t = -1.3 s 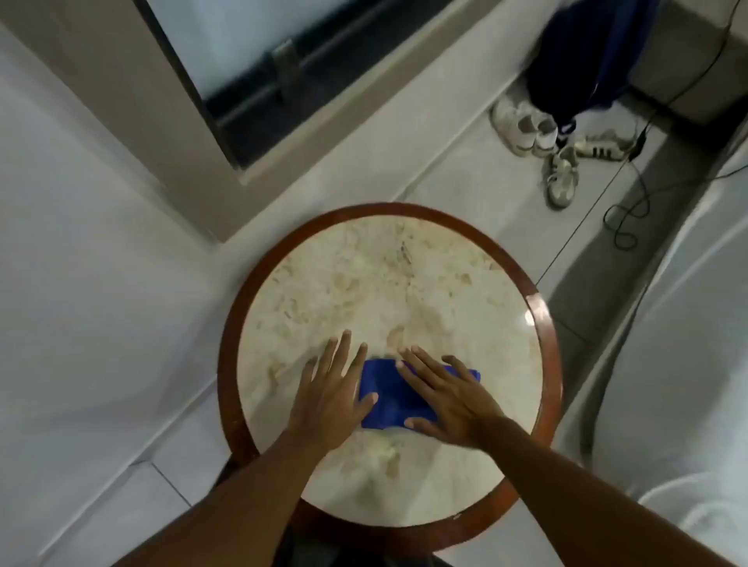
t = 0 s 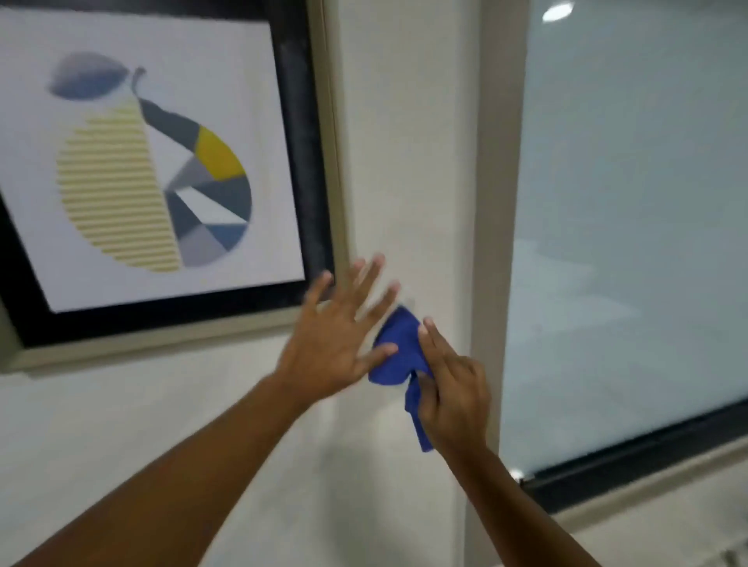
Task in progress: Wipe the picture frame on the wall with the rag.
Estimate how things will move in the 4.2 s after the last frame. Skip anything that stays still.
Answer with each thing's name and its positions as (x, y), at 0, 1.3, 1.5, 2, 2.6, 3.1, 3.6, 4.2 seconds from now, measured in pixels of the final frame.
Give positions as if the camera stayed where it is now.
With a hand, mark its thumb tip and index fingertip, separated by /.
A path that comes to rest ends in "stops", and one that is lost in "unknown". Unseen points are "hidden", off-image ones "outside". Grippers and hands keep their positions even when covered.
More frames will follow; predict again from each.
blue rag: (404, 362) (294, 256) (293, 210) (291, 261) (291, 227) (279, 78) (281, 265) (277, 89)
left hand: (387, 326)/(381, 265) (243, 216)/(212, 153) (242, 219)/(214, 156) (243, 219)/(212, 155) (244, 219)/(213, 155) (240, 218)/(210, 154) stops
right hand: (426, 352)/(424, 317) (260, 237)/(302, 194) (262, 178)/(297, 135) (258, 237)/(300, 194) (255, 213)/(300, 168) (246, 52)/(290, 4) (255, 254)/(289, 215) (269, 81)/(269, 24)

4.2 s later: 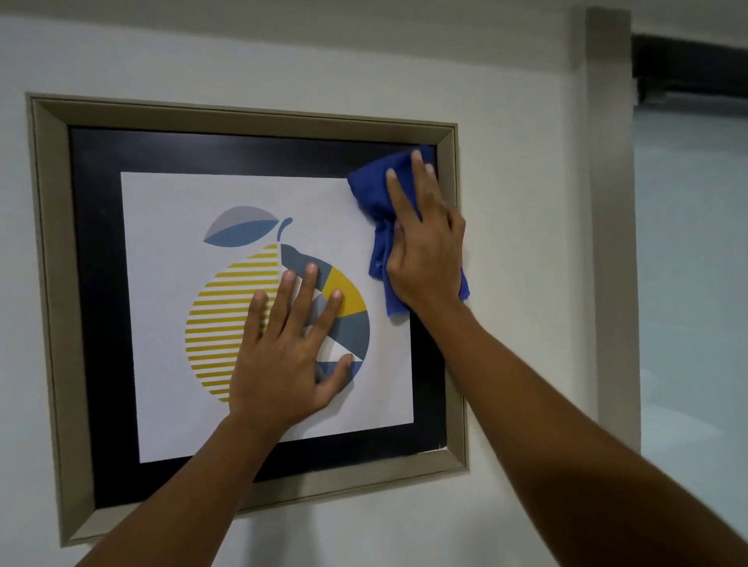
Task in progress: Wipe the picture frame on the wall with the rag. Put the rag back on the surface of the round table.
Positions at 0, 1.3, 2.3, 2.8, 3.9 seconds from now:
blue rag: (406, 228) (417, 261) (391, 499) (386, 512) outside
left hand: (349, 349)/(330, 286) (347, 353)/(330, 288) (349, 352)/(333, 286) (352, 354)/(334, 287) outside
right hand: (399, 222)/(407, 175) (392, 249)/(422, 204) (394, 497)/(391, 481) (397, 523)/(409, 483) outside

